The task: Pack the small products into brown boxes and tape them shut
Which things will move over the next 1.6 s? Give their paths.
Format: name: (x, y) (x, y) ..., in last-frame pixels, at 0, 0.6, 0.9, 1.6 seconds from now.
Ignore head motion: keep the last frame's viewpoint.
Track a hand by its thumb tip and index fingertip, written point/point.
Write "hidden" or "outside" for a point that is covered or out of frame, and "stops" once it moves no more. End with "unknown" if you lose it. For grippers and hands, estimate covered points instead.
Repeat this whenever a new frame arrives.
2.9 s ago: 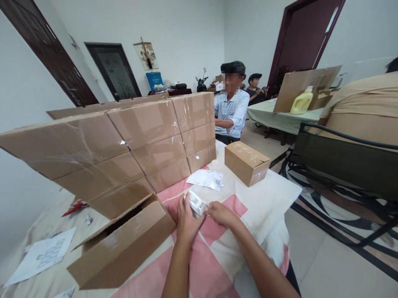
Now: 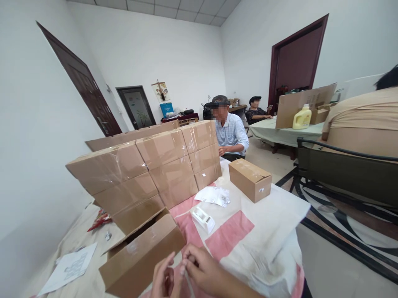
piece of clear tape: (181, 260) (181, 251) (185, 250) (193, 244)
left hand: (181, 266)/(176, 255) (169, 264)/(170, 261) (183, 258)/(183, 249) (194, 251)/(193, 246)
right hand: (182, 263)/(184, 265) (187, 254)/(189, 257) (192, 247)/(192, 253) (195, 244)/(197, 252)

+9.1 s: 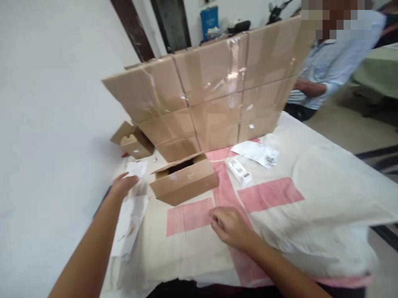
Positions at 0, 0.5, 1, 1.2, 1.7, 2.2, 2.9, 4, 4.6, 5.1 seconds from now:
piece of clear tape: hidden hidden hidden hidden hidden hidden hidden (251, 180) (243, 182) (244, 180)
left hand: (132, 166)/(136, 167) (242, 195)/(240, 190) (245, 181)/(238, 163) (244, 181)/(234, 161) (246, 182)/(234, 160) (245, 182)/(234, 160) (243, 180)/(235, 162) (244, 181)/(238, 166) (239, 177)/(240, 179) (241, 179)/(242, 182)
right hand: (215, 218)/(211, 220) (248, 167)/(245, 173) (244, 170)/(244, 176) (245, 171)/(246, 175) (250, 178)/(253, 184) (250, 180)/(253, 186) (252, 182)/(251, 186) (251, 183)/(254, 188) (242, 186)/(247, 193) (245, 184)/(247, 189)

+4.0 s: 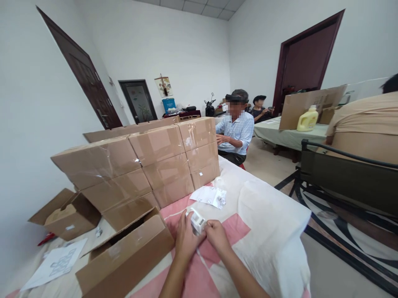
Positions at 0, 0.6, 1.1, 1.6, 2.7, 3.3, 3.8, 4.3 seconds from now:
long brown cardboard box: (126, 257) (126, 257) (126, 257) (126, 257) (131, 263) (128, 269) (128, 265) (136, 258)
piece of clear tape: (205, 225) (195, 230) (194, 227) (142, 252) (140, 231) (141, 234) (143, 228) (143, 228)
left hand: (201, 230)/(192, 214) (191, 225)/(195, 228) (190, 226)/(193, 230) (135, 254)/(140, 257) (142, 234)/(136, 229) (138, 227)/(133, 218) (139, 231)/(138, 219) (138, 233)/(134, 220)
right hand: (205, 229)/(208, 233) (194, 235)/(199, 242) (195, 231)/(198, 237) (180, 233)/(179, 224) (151, 231)/(142, 229) (149, 247)/(139, 246) (171, 251)/(160, 243) (192, 233)/(187, 227)

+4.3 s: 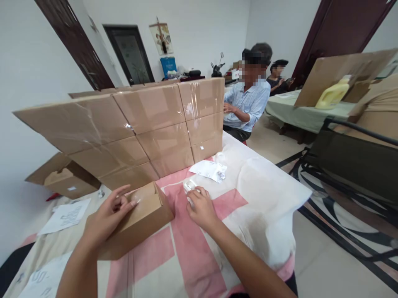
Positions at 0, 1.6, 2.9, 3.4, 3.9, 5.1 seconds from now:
long brown cardboard box: (136, 220) hidden (128, 223) (132, 222) (134, 220) (129, 223)
right hand: (190, 203)/(186, 198) (196, 180)/(197, 182) (181, 211)/(173, 195) (191, 202)/(175, 191) (212, 172)/(208, 170) (213, 177)/(210, 180)

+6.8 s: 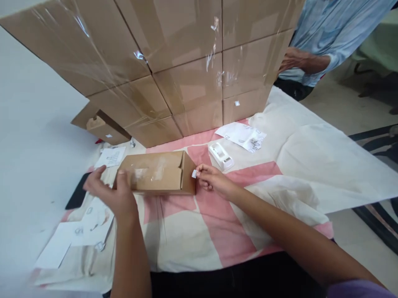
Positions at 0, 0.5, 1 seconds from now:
right hand: (195, 174)/(200, 175) (188, 178)/(195, 181) (189, 178)/(200, 182)

